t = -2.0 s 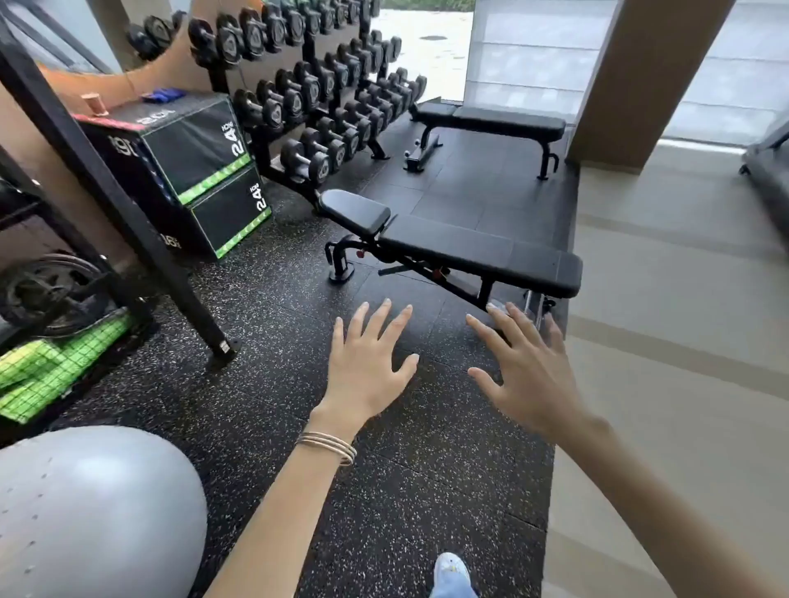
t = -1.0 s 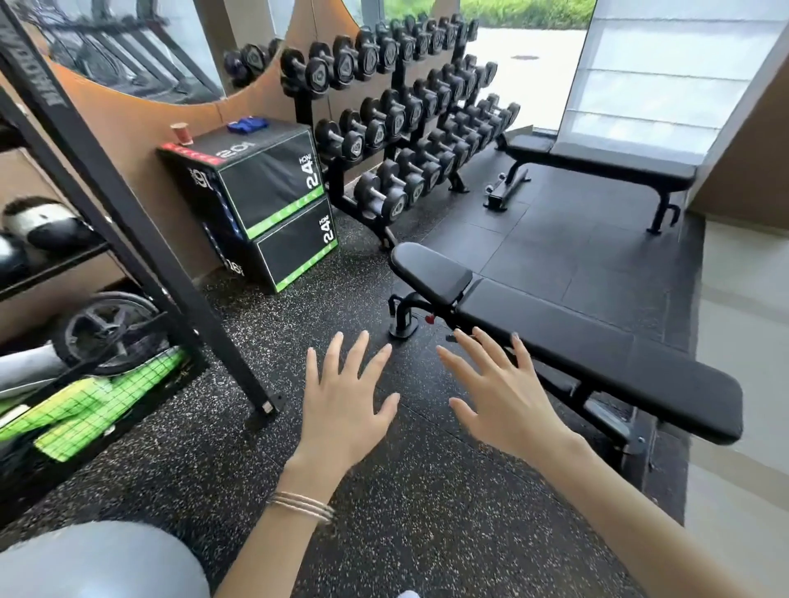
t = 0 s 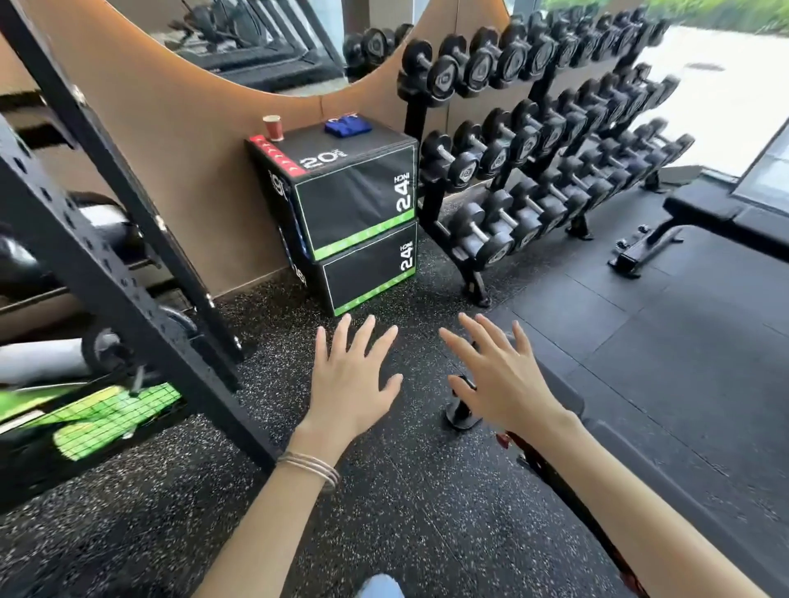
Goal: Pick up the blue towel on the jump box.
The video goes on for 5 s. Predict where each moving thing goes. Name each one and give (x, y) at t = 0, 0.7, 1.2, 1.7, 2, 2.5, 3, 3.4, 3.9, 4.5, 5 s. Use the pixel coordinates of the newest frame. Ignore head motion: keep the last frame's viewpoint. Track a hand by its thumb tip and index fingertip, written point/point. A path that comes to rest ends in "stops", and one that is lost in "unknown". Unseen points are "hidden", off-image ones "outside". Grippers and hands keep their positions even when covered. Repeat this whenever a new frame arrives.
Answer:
blue towel: (348, 126) (348, 126) (348, 126) (348, 126) (348, 126) (348, 126) (349, 126) (356, 131) (365, 145) (393, 165) (423, 227)
left hand: (399, 368)/(393, 319) (355, 209)/(352, 182) (353, 159)/(351, 138) (347, 137)/(343, 119) (344, 125)/(341, 110) (338, 115)/(333, 101) (338, 119)/(330, 106) (343, 126)/(336, 116) (340, 139)/(340, 128) (359, 141)/(370, 129) (411, 180)/(432, 175)
right hand: (446, 373)/(441, 322) (380, 215)/(380, 188) (375, 159)/(373, 140) (368, 134)/(365, 119) (362, 122)/(359, 110) (348, 117)/(345, 107) (335, 129)/(334, 124) (348, 139)/(344, 133) (349, 148)/(351, 142) (380, 163)/(388, 157) (413, 220)/(422, 216)

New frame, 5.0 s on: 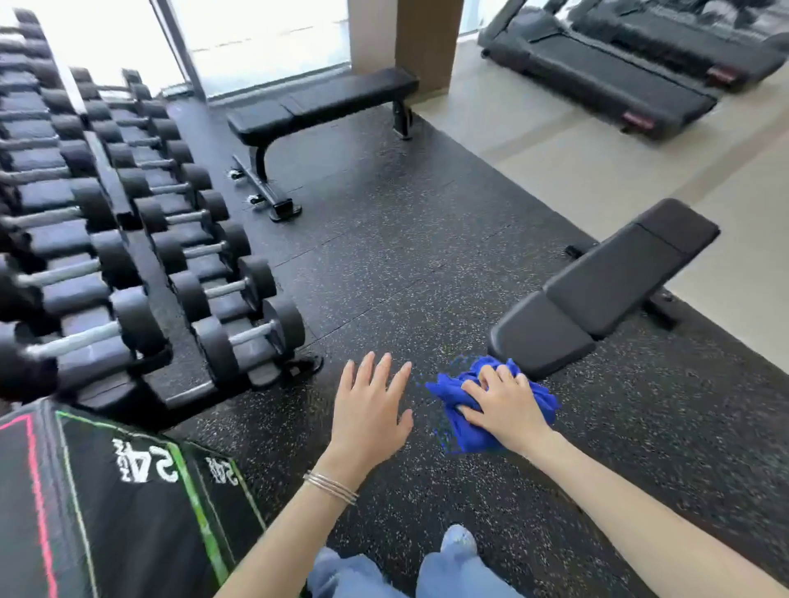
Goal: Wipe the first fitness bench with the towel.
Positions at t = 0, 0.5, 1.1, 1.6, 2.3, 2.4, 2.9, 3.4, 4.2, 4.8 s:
blue towel: (491, 402) (603, 380) (543, 337) (518, 319) (527, 320) (527, 320) (558, 344) (559, 353) (542, 306) (581, 331)
left hand: (411, 409)/(408, 359) (541, 368)/(537, 327) (504, 332)/(499, 305) (505, 351)/(491, 323) (505, 355)/(495, 327) (502, 353)/(495, 326) (507, 348)/(498, 325) (520, 341)/(505, 316) (527, 335)/(505, 312) (528, 334)/(506, 313)
right hand: (469, 420)/(482, 400) (586, 391)/(601, 375) (523, 328)/(532, 323) (505, 313)/(511, 309) (513, 314)/(519, 315) (511, 312)/(517, 313) (546, 332)/(555, 335) (550, 350)/(556, 350) (530, 298)/(534, 297) (569, 322)/(576, 327)

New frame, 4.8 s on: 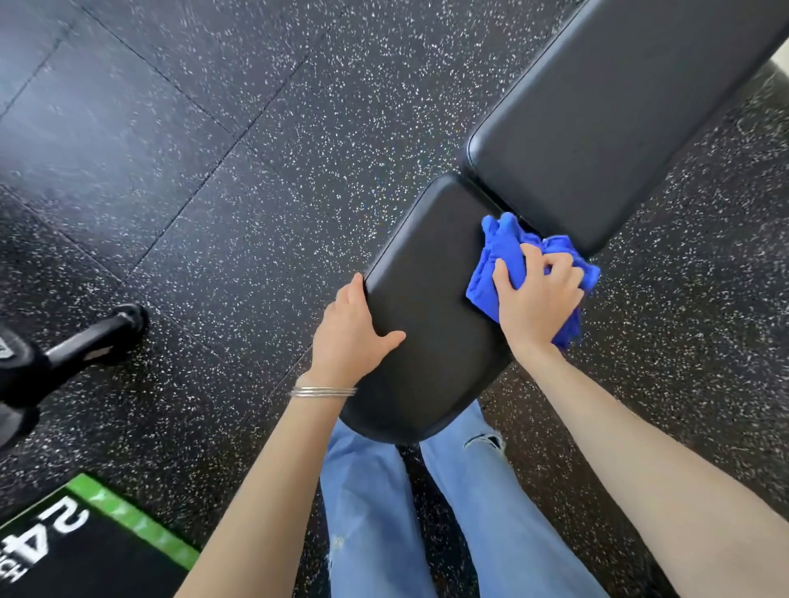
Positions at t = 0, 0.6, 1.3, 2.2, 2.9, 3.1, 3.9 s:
blue towel: (530, 277) (427, 254) (474, 325) (514, 224) (597, 182) (550, 183) (534, 142)
left hand: (403, 331)/(355, 271) (338, 353)/(324, 300) (343, 353)/(335, 314) (420, 296)/(366, 257) (469, 229)/(409, 197) (477, 217)/(418, 181) (482, 206)/(432, 164)
right hand: (504, 261)/(521, 261) (387, 243)/(408, 233) (450, 306)/(471, 301) (490, 202)/(506, 191) (573, 189)/(582, 166) (527, 216)/(530, 186) (511, 171)/(510, 154)

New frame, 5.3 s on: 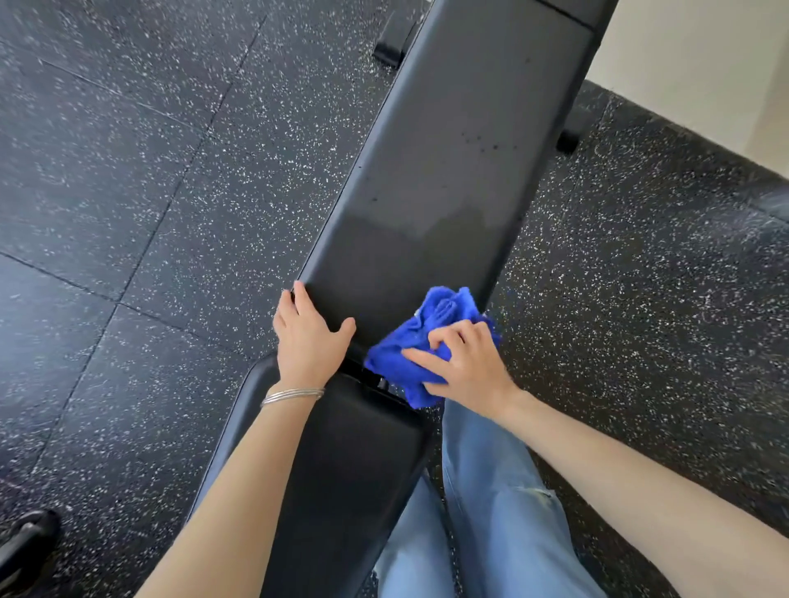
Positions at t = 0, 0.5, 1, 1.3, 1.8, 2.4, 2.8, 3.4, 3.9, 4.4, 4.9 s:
blue towel: (432, 344) (501, 213) (492, 110) (398, 207) (395, 123) (435, 133) (442, 295) (436, 287) (548, 83) (583, 10) (515, 48)
left hand: (347, 317)/(293, 281) (356, 304)/(297, 276) (349, 291)/(298, 261) (346, 297)/(298, 264) (339, 289)/(295, 265) (318, 292)/(289, 277) (311, 294)/(290, 281) (332, 254)/(298, 242) (405, 179)/(351, 157) (421, 141)/(369, 123) (413, 136)/(369, 125)
right hand: (430, 368)/(411, 349) (479, 215)/(491, 194) (469, 89)/(488, 79) (379, 236)/(373, 208) (361, 129)/(370, 119) (410, 130)/(419, 114) (450, 319)/(424, 313) (448, 314)/(417, 305) (530, 88)/(537, 69) (570, 19)/outside (524, 71)/(501, 57)

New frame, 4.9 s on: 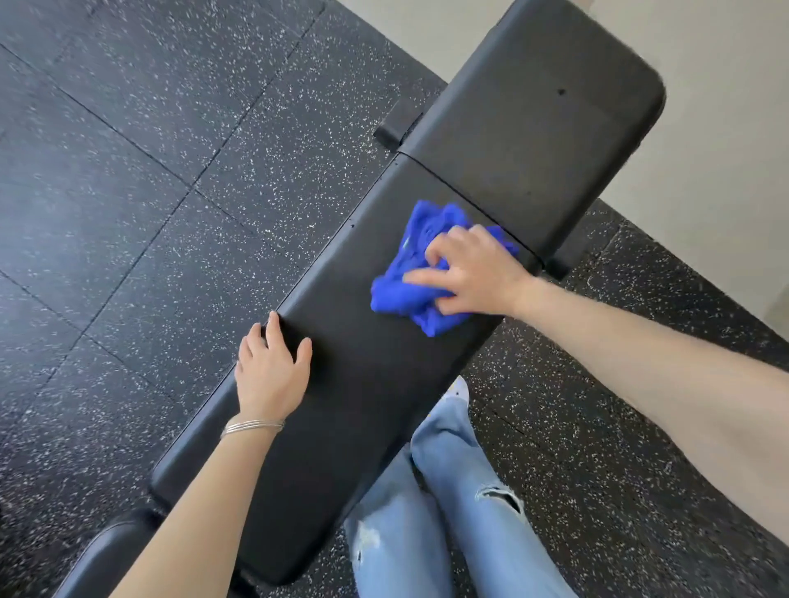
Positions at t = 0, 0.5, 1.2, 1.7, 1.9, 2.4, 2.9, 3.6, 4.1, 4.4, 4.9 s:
blue towel: (436, 265) (367, 279) (328, 258) (408, 206) (395, 309) (561, 107) (487, 109) (468, 97) (511, 85) (456, 101) (483, 160)
left hand: (304, 340)/(268, 313) (300, 346)/(261, 317) (283, 343)/(252, 310) (305, 301)/(285, 282) (321, 254)/(322, 255) (389, 215)/(352, 200) (401, 195)/(367, 177) (417, 184)/(383, 155) (421, 176)/(391, 148) (402, 194)/(373, 172) (400, 198)/(375, 173)
right hand: (441, 290)/(419, 271) (362, 314)/(343, 286) (319, 280)/(322, 263) (393, 223)/(401, 204) (404, 332)/(389, 320) (548, 118)/(566, 111) (481, 100)/(481, 87) (462, 130)/(446, 104) (489, 122)/(495, 80) (448, 130)/(429, 92) (463, 194)/(469, 149)

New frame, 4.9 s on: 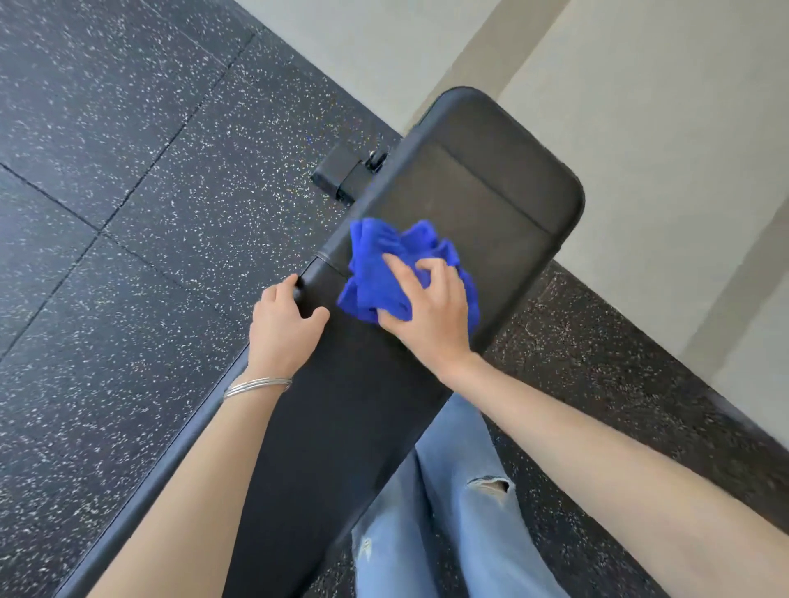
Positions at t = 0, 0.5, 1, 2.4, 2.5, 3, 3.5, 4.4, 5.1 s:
blue towel: (404, 274) (520, 240) (502, 270) (525, 200) (498, 182) (367, 344) (301, 387) (226, 546) outside
left hand: (318, 310)/(292, 276) (330, 303)/(301, 263) (336, 294)/(307, 256) (375, 293)/(324, 272) (375, 312)/(328, 288) (332, 481)/(285, 466) (303, 575)/(249, 572) outside outside
right hand: (384, 308)/(390, 262) (503, 261)/(539, 232) (496, 305)/(509, 258) (535, 235)/(522, 189) (499, 211)/(489, 165) (388, 396)/(348, 366) (279, 415)/(274, 366) (271, 581)/(218, 574) outside

